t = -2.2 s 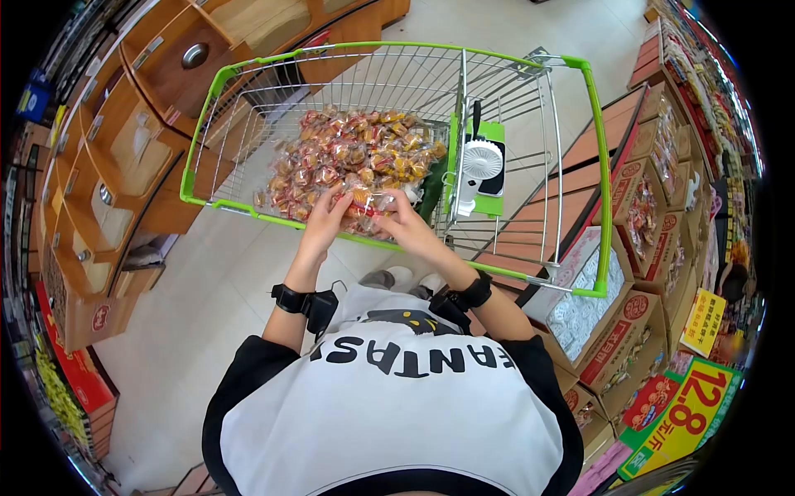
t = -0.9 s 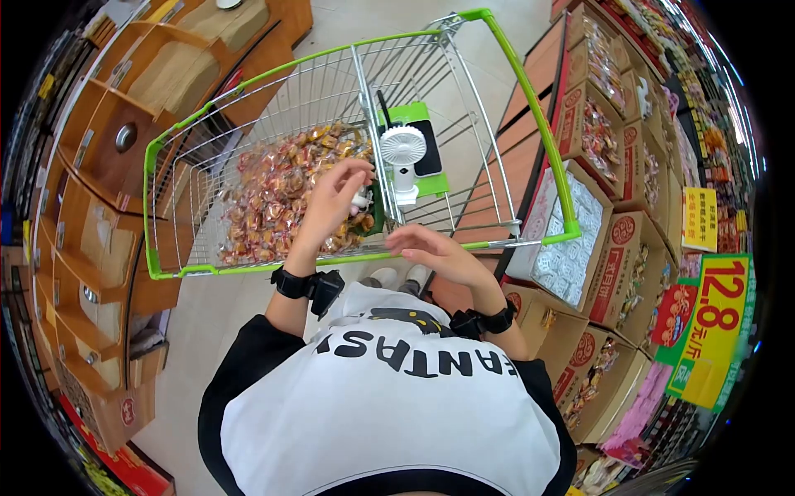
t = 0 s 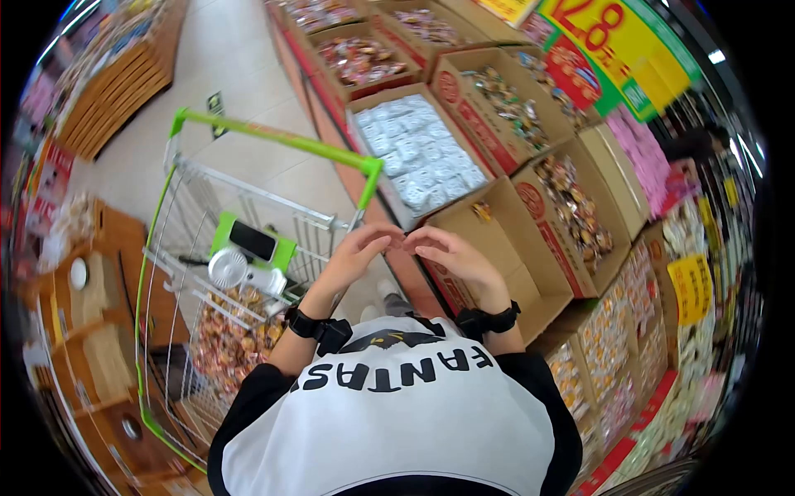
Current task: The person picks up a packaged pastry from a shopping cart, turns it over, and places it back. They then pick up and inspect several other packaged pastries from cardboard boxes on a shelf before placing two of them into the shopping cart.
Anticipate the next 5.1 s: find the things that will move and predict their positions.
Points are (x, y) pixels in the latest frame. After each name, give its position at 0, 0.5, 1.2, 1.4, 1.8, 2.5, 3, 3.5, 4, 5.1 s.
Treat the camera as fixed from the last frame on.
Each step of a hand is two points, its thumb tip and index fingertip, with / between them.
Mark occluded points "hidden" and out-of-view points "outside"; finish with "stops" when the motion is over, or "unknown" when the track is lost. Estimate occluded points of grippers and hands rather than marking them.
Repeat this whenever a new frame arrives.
left hand: (387, 238)/(400, 233) (458, 229)/(467, 232) (499, 219)/(507, 222) (505, 216)/(513, 218) (522, 217)/(527, 221) (516, 211)/(519, 218) (513, 209)/(516, 215) unknown
right hand: (418, 248)/(408, 241) (527, 255)/(522, 245) (611, 290)/(611, 280) (616, 280)/(616, 275) (606, 251)/(605, 249) (561, 207)/(558, 206) (557, 218)/(556, 213) stops

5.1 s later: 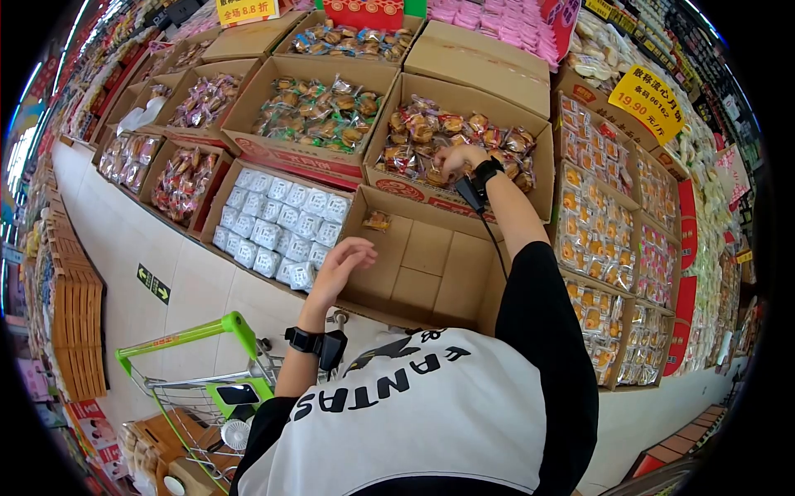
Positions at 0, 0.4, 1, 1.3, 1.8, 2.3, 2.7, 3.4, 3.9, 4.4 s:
clear-wrapped mooncake with red strip: (437, 161) (435, 150) (369, 248) (329, 287) (276, 310) (276, 311) (278, 297) (286, 288) (303, 295) (313, 300)
clear-wrapped mooncake with red strip: (439, 174) (433, 165) (384, 277) (348, 323) (339, 316) (332, 294) (344, 291) (348, 284) (344, 284) (342, 290)
left hand: (362, 249)/(371, 244) (360, 253)/(370, 247) (336, 250)/(368, 242) (316, 290)/(319, 257) (285, 327)/(253, 289) (286, 331)/(252, 293) (272, 316)/(249, 284) (286, 311)/(261, 279) (287, 310)/(273, 282) (295, 313)/(283, 286)
right hand: (443, 177)/(441, 163) (441, 163)/(440, 146) (399, 269)/(382, 254) (363, 304)/(344, 307) (355, 303)/(333, 311) (360, 297)/(335, 287) (355, 297)/(351, 265) (361, 288)/(357, 253) (355, 293)/(350, 257) (352, 300)/(345, 262)

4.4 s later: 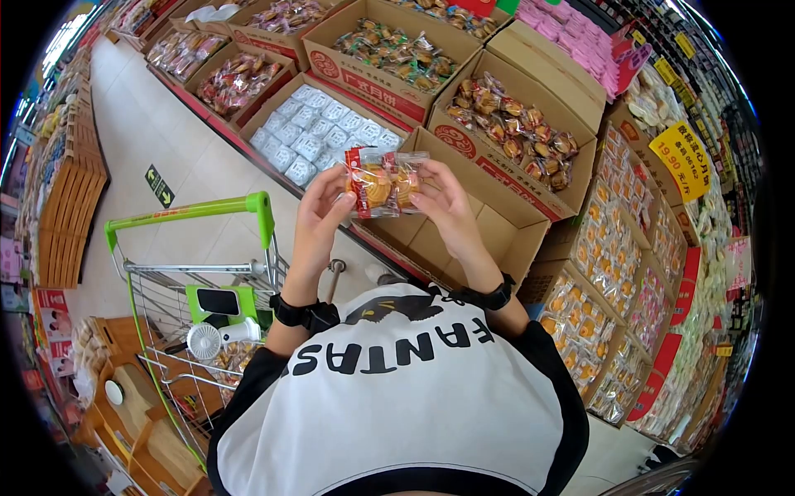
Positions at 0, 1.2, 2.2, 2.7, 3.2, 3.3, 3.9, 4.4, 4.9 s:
clear-wrapped mooncake with red strip: (371, 185) (350, 230) (215, 401) (254, 440) (260, 438) (258, 438) hidden hidden hidden
clear-wrapped mooncake with red strip: (404, 184) (350, 219) (208, 398) (249, 439) (256, 438) (253, 438) hidden hidden hidden
left hand: (349, 191)/(345, 163) (341, 249)/(325, 208) (229, 411)/(207, 396) (265, 448)/(258, 441) (262, 450)/(263, 441) (259, 450)/(260, 442) (265, 455)/(264, 451) (240, 425)/(243, 419) (264, 387)/(275, 388)
right hand: (412, 195)/(416, 159) (349, 254)/(346, 198) (224, 415)/(188, 389) (259, 447)/(234, 432) (260, 440)/(248, 424) (257, 440)/(247, 425) (267, 443)/(253, 440) (278, 425)/(271, 422) (299, 400)/(284, 397)

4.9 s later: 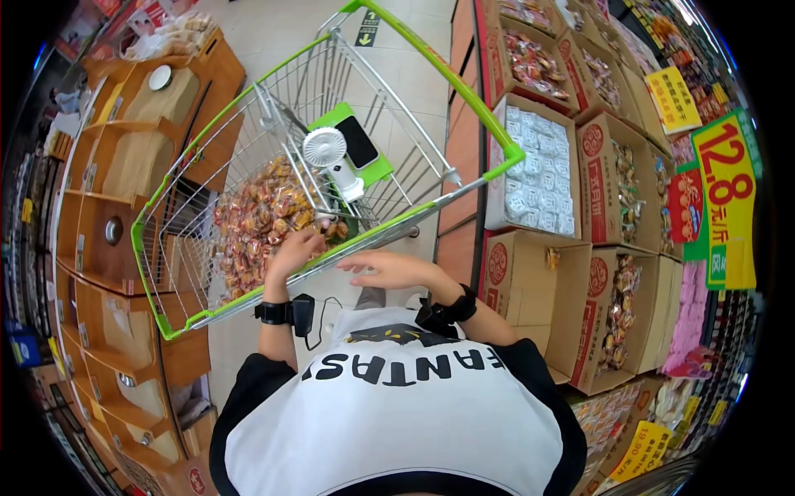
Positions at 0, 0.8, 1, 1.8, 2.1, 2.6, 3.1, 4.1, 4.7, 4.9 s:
left hand: (319, 234)/(321, 245) (334, 227)/(327, 231) (343, 230)/(336, 233) (347, 226)/(340, 228) (345, 225)/(340, 221) (349, 224)/(343, 226) (367, 231)/(369, 228) (554, 301)/(552, 304) stops
right hand: (355, 281)/(339, 263) (464, 285)/(456, 266) (502, 290)/(497, 270) (579, 397)/(584, 379) (623, 420)/(630, 401) (658, 405)/(665, 386) (653, 386)/(656, 373) (621, 350)/(617, 349) (597, 334)/(595, 336) (596, 335)/(589, 345)

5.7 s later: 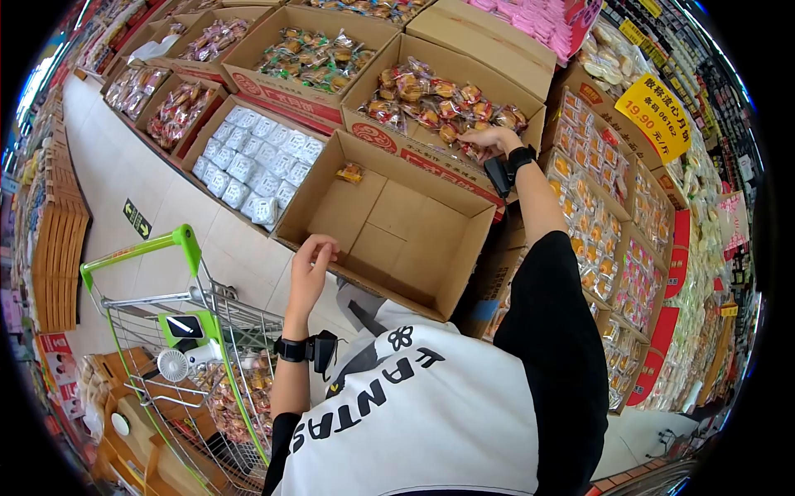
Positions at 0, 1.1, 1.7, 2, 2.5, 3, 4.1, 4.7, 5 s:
clear-wrapped mooncake with red strip: (477, 148) (273, 432) (288, 376) (286, 350) (301, 317) (305, 283) (286, 283) (233, 336) (203, 361)
left hand: (328, 242)/(335, 242) (321, 268)/(337, 245) (324, 271)/(318, 248) (305, 273)/(292, 249) (312, 275)/(300, 254) (314, 265)/(303, 244) (311, 262)/(300, 243) (282, 281)/(270, 263) (250, 305)/(232, 286)
right hand: (459, 136)/(464, 139) (380, 301)/(358, 291) (380, 281)/(353, 276) (434, 106)/(429, 106) (439, 118)/(446, 117) (434, 116)/(440, 120) (429, 124)/(441, 130) (450, 132)/(461, 130) (438, 94)/(449, 100)

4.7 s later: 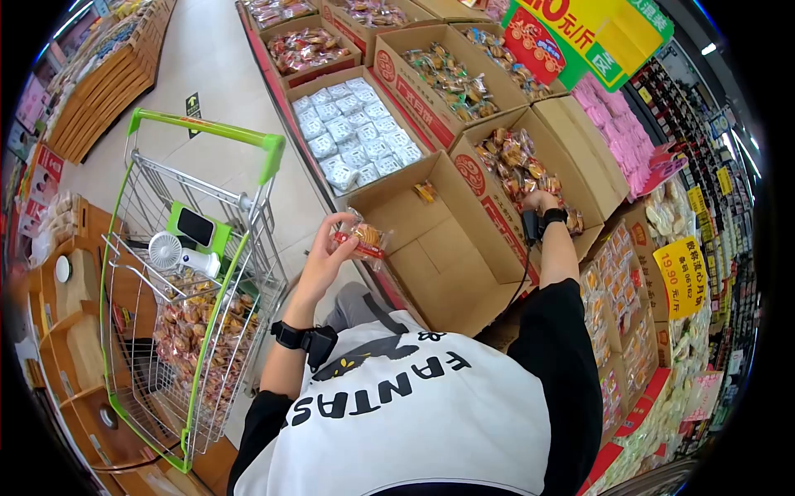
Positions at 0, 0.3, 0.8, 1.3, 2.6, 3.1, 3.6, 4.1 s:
clear-wrapped mooncake with red strip: (364, 238) (324, 236) (252, 257) (221, 287) (223, 287) (231, 290) (246, 284) (257, 295)
clear-wrapped mooncake with red strip: (532, 203) (536, 189) (387, 165) (284, 252) (285, 252) (273, 262) (259, 273) (255, 277)
left hand: (354, 237)/(352, 215) (316, 238)/(307, 213) (246, 271)/(224, 242) (217, 299)/(199, 281) (209, 302)/(202, 281) (214, 304)/(208, 282) (231, 298)/(223, 281) (241, 303)/(230, 296)
right hand: (522, 207)/(531, 209) (533, 171)/(538, 181) (402, 171)/(402, 154) (294, 255)/(294, 234) (297, 251)/(286, 236) (293, 249)/(272, 248) (267, 286)/(263, 256) (265, 309)/(260, 256)

